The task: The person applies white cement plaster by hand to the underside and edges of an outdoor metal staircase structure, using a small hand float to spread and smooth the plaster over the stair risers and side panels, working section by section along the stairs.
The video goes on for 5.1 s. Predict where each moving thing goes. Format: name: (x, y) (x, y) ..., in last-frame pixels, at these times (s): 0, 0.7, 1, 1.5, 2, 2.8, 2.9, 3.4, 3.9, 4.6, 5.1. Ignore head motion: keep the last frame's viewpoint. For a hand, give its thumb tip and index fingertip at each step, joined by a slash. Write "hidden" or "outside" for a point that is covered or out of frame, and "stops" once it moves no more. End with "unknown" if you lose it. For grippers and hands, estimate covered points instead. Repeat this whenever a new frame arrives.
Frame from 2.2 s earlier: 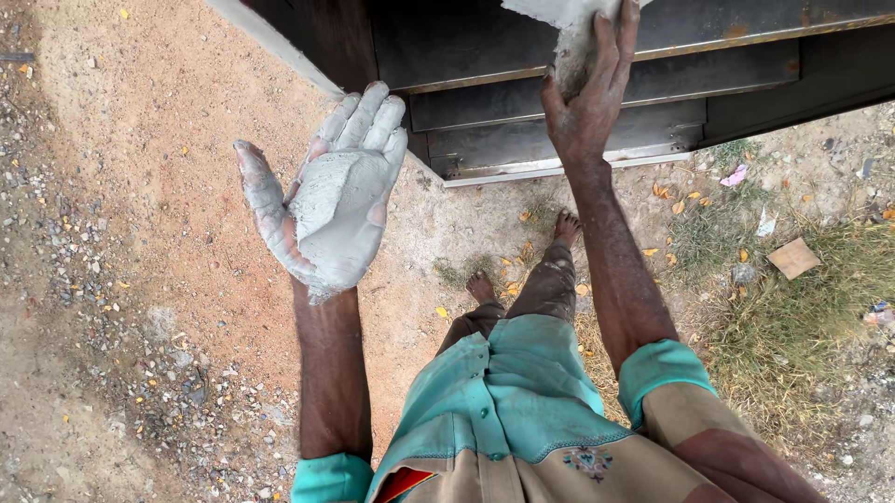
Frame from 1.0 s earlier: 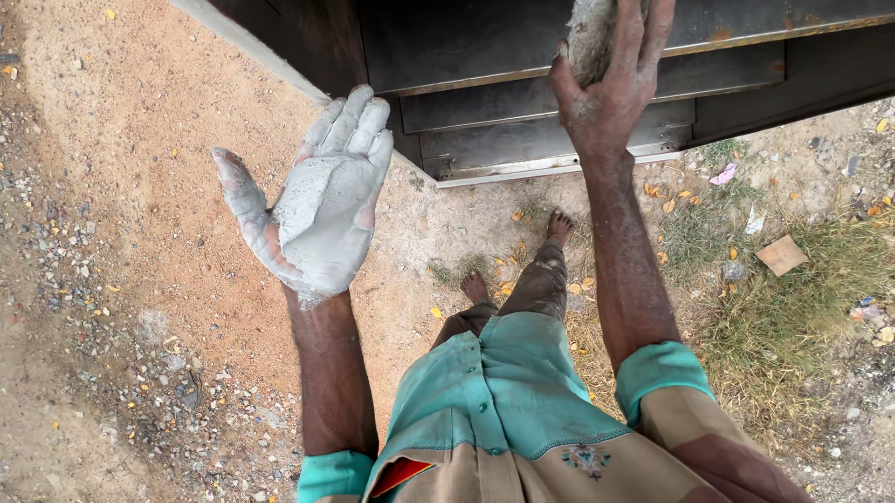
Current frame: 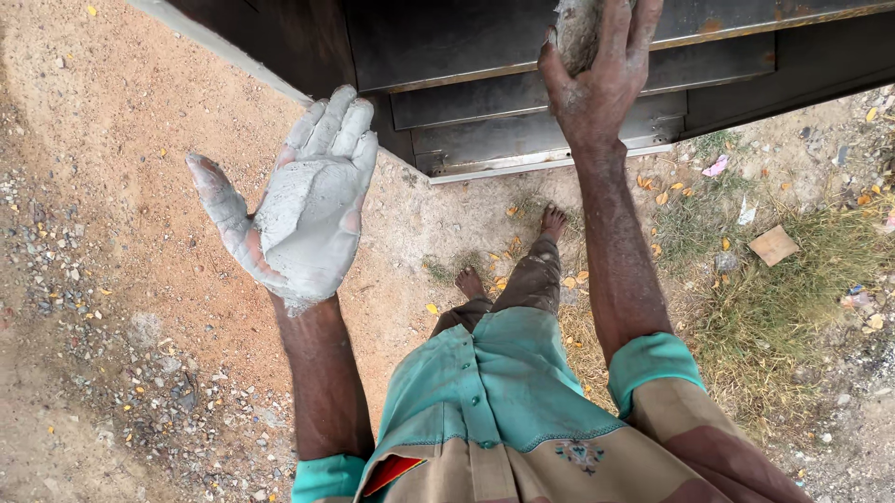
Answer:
plaster-coated T-shaped scraper: (576, 25) (576, 41) (569, 33) (618, 110) (519, 224) (627, 7) (573, 18) (632, 150) (546, 232) (645, 16) (647, 9)
lump of grey-white plaster: (308, 212) (309, 211) (308, 215) (348, 208) (483, 194) (450, 268) (448, 261) (499, 204) (529, 174) (422, 272) (424, 267)
left hand: (184, 173)/(321, 102) (181, 170)/(318, 100) (186, 176)/(321, 101) (275, 179)/(373, 127) (421, 168)/(483, 130) (395, 250)/(436, 211) (395, 248)/(437, 205) (416, 173)/(503, 108) (546, 107)/(560, 118) (405, 228)/(438, 226) (408, 223)/(441, 223)
right hand: (556, 49)/outside (560, 68)/outside (550, 51)/outside (609, 150)/(622, 76) (540, 279)/(527, 219) (702, 67)/outside (663, 67)/(593, 6) (695, 176)/(626, 155) (574, 268)/(558, 223) (616, 48)/outside (617, 74)/(684, 4)

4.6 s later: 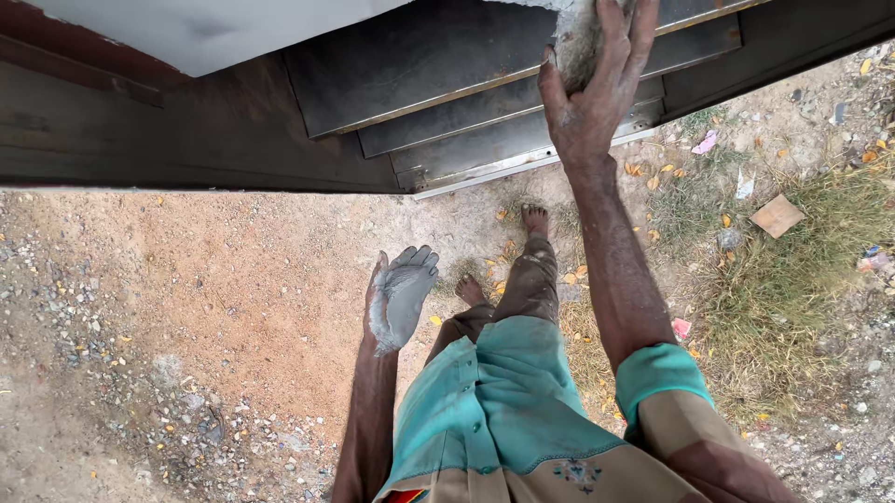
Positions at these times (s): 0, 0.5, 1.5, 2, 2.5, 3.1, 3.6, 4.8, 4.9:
plaster-coated T-shaped scraper: (575, 28) (571, 24) (575, 17) (546, 58) (593, 38) (596, 57) (632, 10) (647, 15) (640, 8)
lump of grey-white plaster: (403, 298) (404, 293) (400, 297) (393, 299) (404, 291) (393, 293) (395, 299) (414, 274) (415, 281)
left hand: (380, 257)/(414, 249) (381, 252)/(416, 246) (374, 258)/(411, 251) (365, 257)/(405, 245) (377, 252)/(414, 245) (365, 251)/(406, 240) (368, 258)/(407, 251) (388, 234)/(428, 227) (386, 238)/(426, 231)
right hand: (555, 60)/(608, 4) (557, 86)/(602, 18) (561, 72)/outside (547, 94)/(574, 15) (577, 74)/(628, 4) (571, 111)/(609, 45) (608, 27)/outside (624, 72)/(684, 1) (617, 63)/outside

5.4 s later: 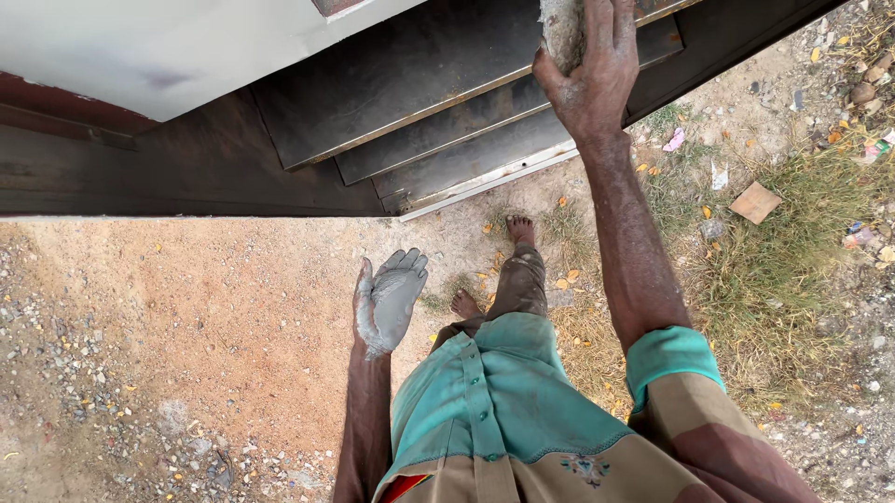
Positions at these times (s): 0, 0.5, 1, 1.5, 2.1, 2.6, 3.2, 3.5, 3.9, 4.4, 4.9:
plaster-coated T-shaped scraper: (562, 25) (563, 27) (546, 29) (575, 156) (573, 200) outside (535, 159) (626, 182) (640, 158) (610, 14) (620, 8)
lump of grey-white plaster: (393, 299) (406, 280) (391, 298) (415, 227) (451, 197) (470, 263) (435, 222) (483, 189) (498, 162) (430, 292) (432, 292)
left hand: (361, 264)/(400, 254) (379, 243)/(417, 233) (360, 262)/(398, 251) (374, 194)/(424, 170) (384, 188)/(444, 132) (419, 254)/(450, 213) (362, 221)/(418, 153) (424, 151)/(504, 118) (480, 106)/(521, 113) (402, 253)/(438, 248) (405, 255)/(439, 251)
right hand: (554, 58)/outside (558, 83)/(591, 9) (541, 60)/outside (587, 194)/(569, 140) (595, 242)/(579, 187) (706, 36)/outside (587, 179)/(530, 161) (638, 209)/(617, 177) (647, 186)/(613, 162) (590, 56)/outside (605, 61)/outside

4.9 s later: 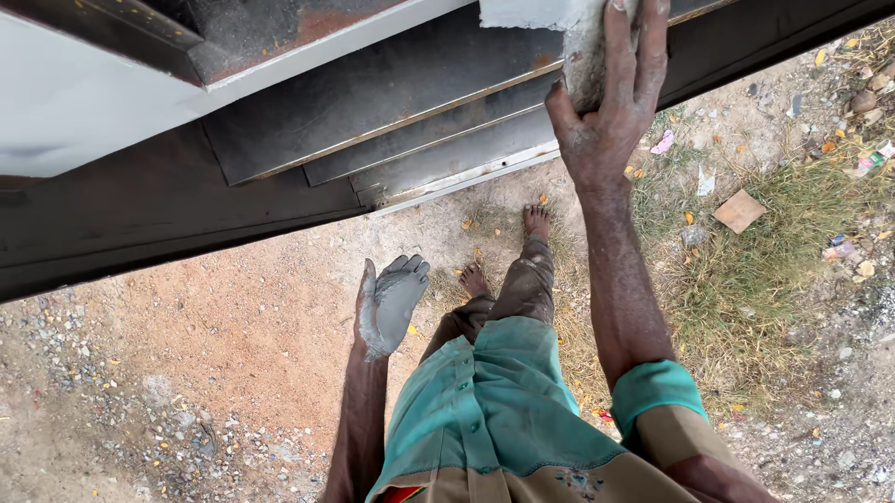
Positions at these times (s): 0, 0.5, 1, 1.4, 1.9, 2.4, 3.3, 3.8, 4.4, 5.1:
plaster-coated T-shaped scraper: (583, 34) (554, 41) (571, 42) (554, 42) (645, 48) (638, 12) (656, 4) (651, 9) (614, 36) (618, 3)
left hand: (365, 266)/(403, 260) (354, 263)/(394, 255) (356, 261)/(396, 253) (347, 272)/(387, 263) (362, 254)/(403, 248) (351, 273)/(392, 264) (354, 270)/(396, 263) (366, 255)/(406, 251) (367, 252)/(408, 246) (374, 246)/(413, 243)
right hand: (570, 84)/(617, 21) (553, 108)/(578, 39) (565, 83)/(605, 8) (545, 79)/(584, 7) (624, 82)/(688, 25) (614, 16)/outside (632, 26)/outside (631, 53)/outside (599, 90)/(638, 21) (599, 57)/outside

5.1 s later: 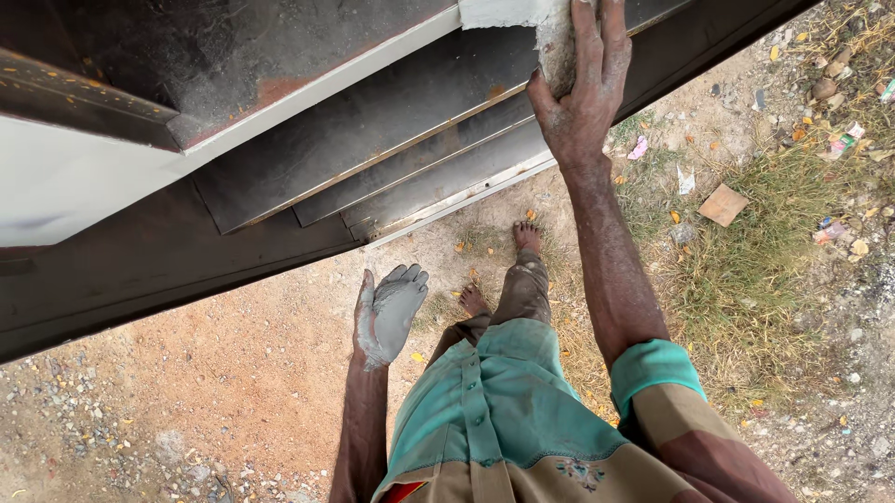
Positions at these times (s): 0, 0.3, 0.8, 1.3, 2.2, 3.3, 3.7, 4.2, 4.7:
plaster-coated T-shaped scraper: (554, 31) (580, 97) (486, 243) (443, 136) (655, 102) outside outside outside outside
lump of grey-white plaster: (393, 313) (405, 264) (459, 208) (421, 266) (527, 201) (474, 227) (486, 249) (488, 256) (481, 276)
left hand: (364, 275)/(403, 268) (372, 229)/(406, 206) (404, 208)/(469, 160) (363, 260)/(402, 213) (458, 190)/(518, 129) (455, 180)/(482, 169) (457, 218)/(484, 201) (462, 225)/(489, 213) (451, 248)/(475, 233)
right hand: (548, 78)/(582, 12) (566, 169)/(587, 107) (518, 295)/(503, 239) (496, 174)/(454, 127) (697, 140)/(630, 111) outside outside outside outside

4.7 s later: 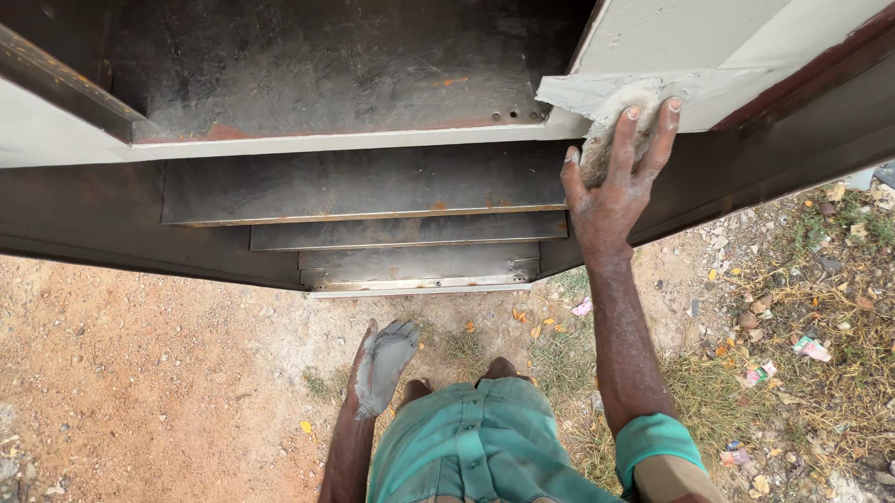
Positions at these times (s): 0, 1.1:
plaster-coated T-shaped scraper: (624, 112) (489, 300)
lump of grey-white plaster: (386, 363) (478, 250)
left hand: (369, 325)/(400, 321) (451, 200)/(512, 206)
right hand: (573, 153)/(627, 118) (507, 350)/(495, 296)

